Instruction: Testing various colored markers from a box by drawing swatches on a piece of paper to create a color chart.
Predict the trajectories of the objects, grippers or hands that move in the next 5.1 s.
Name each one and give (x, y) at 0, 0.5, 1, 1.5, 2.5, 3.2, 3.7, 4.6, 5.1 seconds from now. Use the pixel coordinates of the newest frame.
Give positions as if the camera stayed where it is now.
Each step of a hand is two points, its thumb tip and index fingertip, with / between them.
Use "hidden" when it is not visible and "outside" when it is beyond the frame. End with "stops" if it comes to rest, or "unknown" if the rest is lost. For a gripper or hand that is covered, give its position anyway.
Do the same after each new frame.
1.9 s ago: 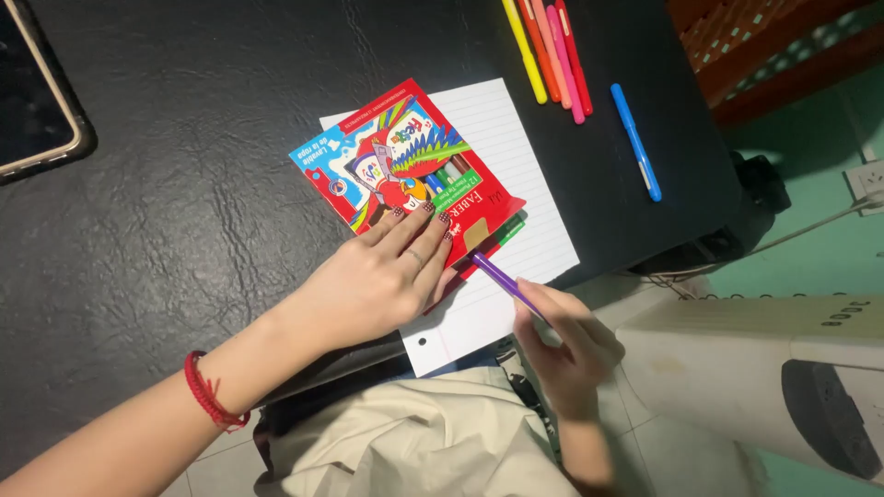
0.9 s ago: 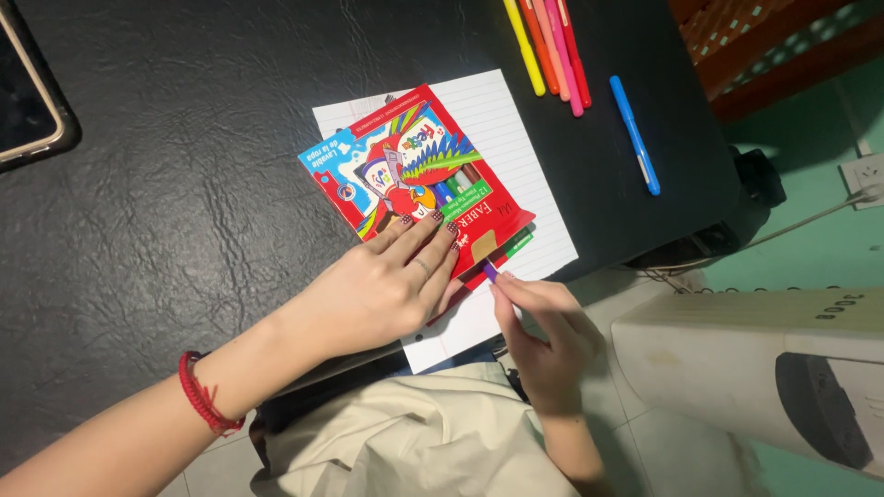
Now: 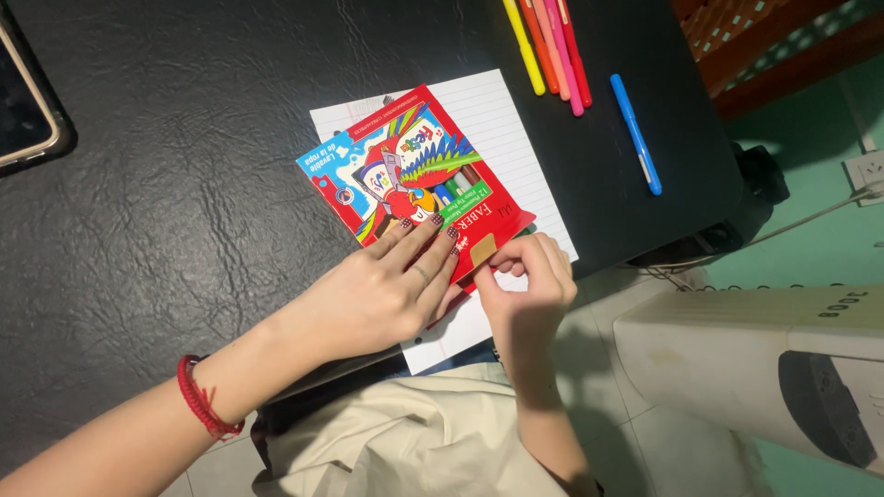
red Faber-Castell marker box: (414, 184) (417, 185) (424, 199) (422, 199) (430, 186) (426, 191) (428, 186) stops
red marker: (573, 48) (573, 48) (573, 48) (573, 48) (573, 48) (601, 63) (592, 302) (514, 272) (502, 272)
left hand: (455, 292)/(450, 258) (463, 286)/(441, 263) (376, 254)/(353, 117) (350, 190)/(344, 111) (352, 201)/(334, 126) (452, 296)/(430, 233) (443, 289)/(445, 263) stops
right hand: (476, 250)/(502, 262) (538, 237)/(542, 248) (503, 252)/(494, 197) (510, 248)/(496, 201) (587, 29)/(590, 36) (590, 9)/(614, 8) (573, 311)/(607, 313) (490, 250)/(509, 252) (507, 283)/(511, 286)

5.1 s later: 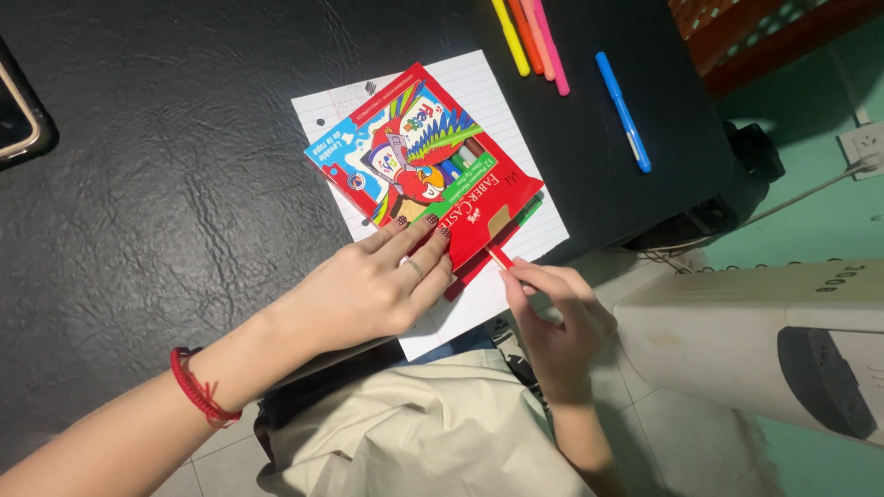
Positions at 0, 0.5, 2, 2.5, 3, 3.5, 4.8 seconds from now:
blue marker: (623, 112) (623, 112) (621, 114) (571, 253) (530, 286) (502, 277) hidden
right hand: (507, 271)/(511, 273) (489, 233)/(491, 243) (640, 163)/(652, 155) (619, 290)/(638, 287) (569, 312)/(589, 308) (508, 282)/(520, 283) (467, 236)/(475, 244)

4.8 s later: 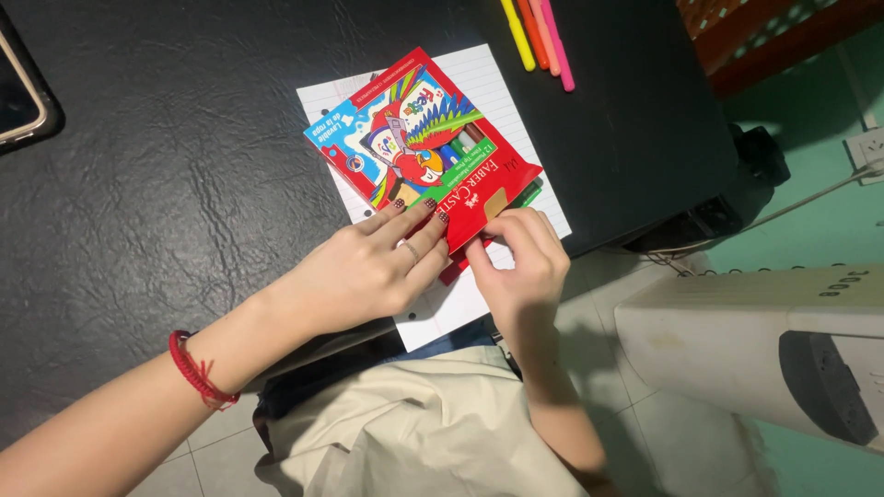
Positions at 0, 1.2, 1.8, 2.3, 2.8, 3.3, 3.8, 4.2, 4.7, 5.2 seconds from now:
bright pink marker: (555, 39) (555, 39) (555, 39) (555, 39) (555, 39) (544, 28) (588, 23) (650, 279) (493, 298) (466, 268)
left hand: (431, 259)/(443, 240) (434, 254)/(407, 217) (411, 234)/(409, 214) (406, 231)/(407, 212) (427, 259)/(415, 217) (442, 278)/(417, 248) (422, 260)/(418, 254) (422, 256)/(422, 252) (424, 260)/(428, 251) (435, 266)/(431, 261)
right hand: (469, 226)/(476, 234) (480, 258)/(471, 248) (484, 267)/(479, 251) (484, 265)/(473, 250) (574, 150)/(568, 140) outside outside (689, 278)/(758, 329) (493, 324)/(515, 321) (467, 258)/(486, 279)

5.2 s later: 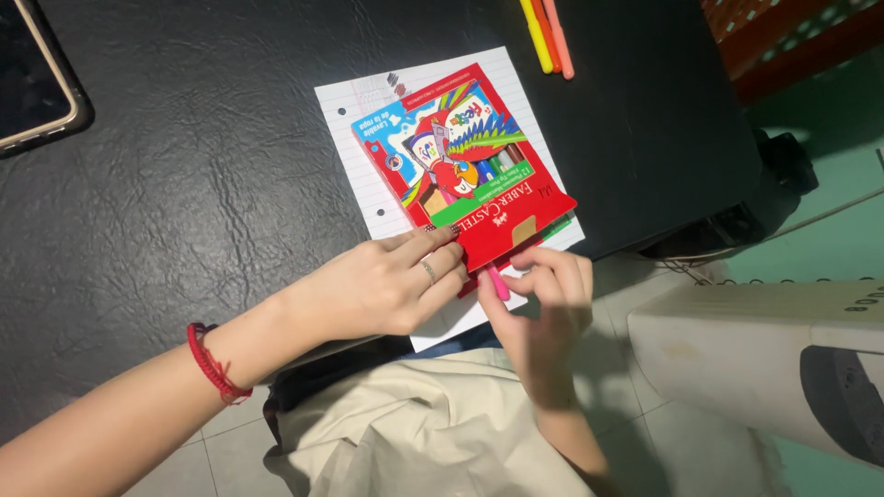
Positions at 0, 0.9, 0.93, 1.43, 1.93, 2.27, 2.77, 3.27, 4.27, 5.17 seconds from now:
salmon marker: (558, 36) (558, 36) (558, 36) (558, 36) (558, 36) (558, 36) (558, 36) (559, 43) (573, 336) (500, 286)
left hand: (461, 276)/(457, 269) (456, 275)/(455, 269) (455, 274)/(455, 268) (438, 238)/(429, 223) (428, 232)/(430, 219) (429, 232)/(432, 223) (432, 236)/(436, 217) (461, 287)/(441, 250) (451, 262)/(442, 261) (454, 267)/(445, 265)
right hand: (491, 266)/(512, 290) (489, 257)/(491, 272) (490, 257)/(492, 271) (481, 274)/(485, 260) (482, 286)/(487, 259) (462, 285)/(478, 255) (596, 174)/(582, 169) outside (550, 352)/(581, 338) (486, 264)/(502, 280)

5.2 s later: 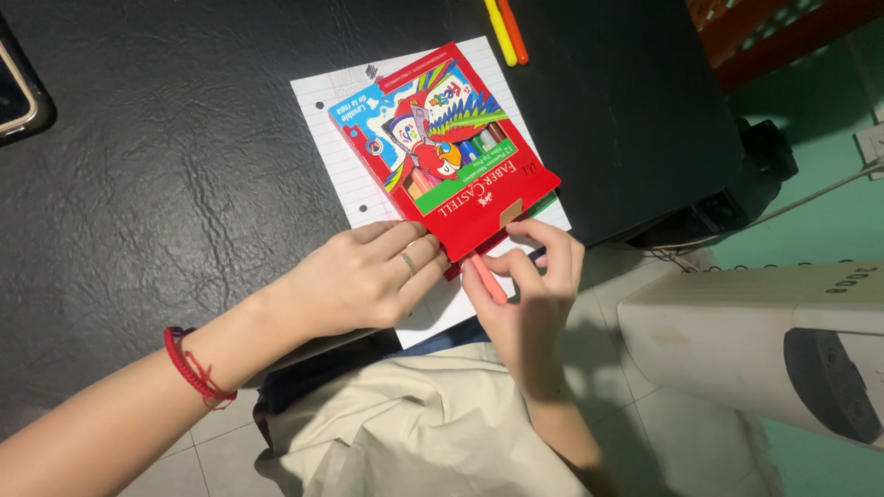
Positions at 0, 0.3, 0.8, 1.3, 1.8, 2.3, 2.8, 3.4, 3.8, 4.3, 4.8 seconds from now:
salmon marker: (488, 279) (486, 275) (476, 265) hidden hidden hidden hidden hidden hidden hidden hidden
dark orange marker: (512, 29) (512, 29) (512, 29) (512, 29) (512, 29) (512, 29) (512, 29) (512, 29) (512, 29) (477, 24) (556, 23)
left hand: (441, 261)/(431, 260) (439, 263)/(431, 259) (438, 261)/(431, 259) (438, 262)/(431, 260) (437, 265)/(429, 260) (425, 242)/(415, 223) (413, 237)/(428, 199) (416, 246)/(425, 198) (409, 247)/(420, 201) (426, 289)/(433, 275) (432, 285)/(440, 270)
right hand: (473, 257)/(489, 273) (473, 286)/(496, 265) (477, 277)/(483, 279) (469, 247)/(470, 254) (465, 288)/(453, 263) (462, 293)/(451, 269) (465, 290)/(459, 259) (523, 274)/(499, 255) (541, 29)/(536, 30) outside (584, 4)/(611, 22)

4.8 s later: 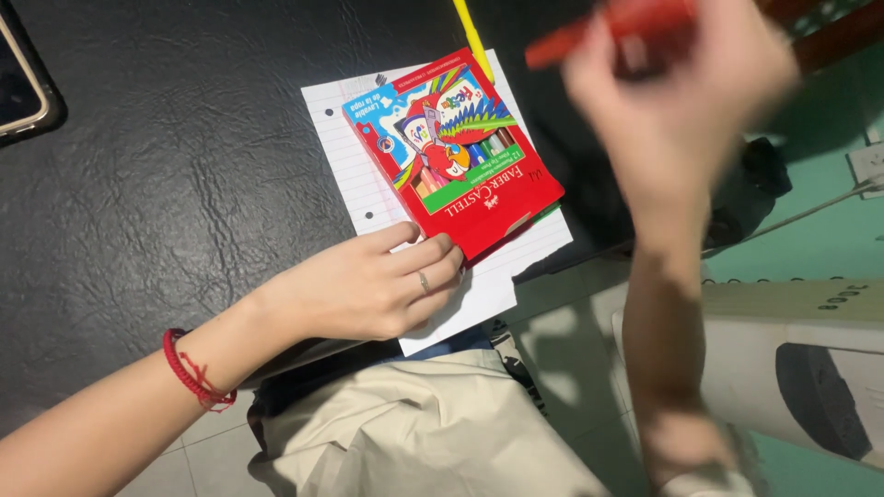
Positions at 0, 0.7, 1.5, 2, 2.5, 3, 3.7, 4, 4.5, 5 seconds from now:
red Faber-Castell marker box: (453, 156) (459, 150) (459, 150) (464, 152) (457, 154) (457, 150) (472, 163) stops
dark orange marker: (608, 30) (583, 340) (660, 258) (603, 313) (521, 290) (501, 274) (486, 287) (473, 276) hidden hidden
left hand: (447, 288)/(454, 273) (514, 308)/(504, 285) (569, 248)/(539, 280) (501, 295)/(483, 240) (450, 248)/(452, 236) (449, 242)/(453, 231) (459, 260)/(464, 245) stops
right hand: (603, 19)/(630, 36) (541, 303)/(564, 348) (689, 250)/(609, 254) (596, 321)/(604, 314) (527, 306)/(533, 302) (509, 295)/(526, 295) (470, 284)/(478, 267) (476, 298)/(476, 289) (463, 266)/(473, 275) (470, 255)/(467, 265)

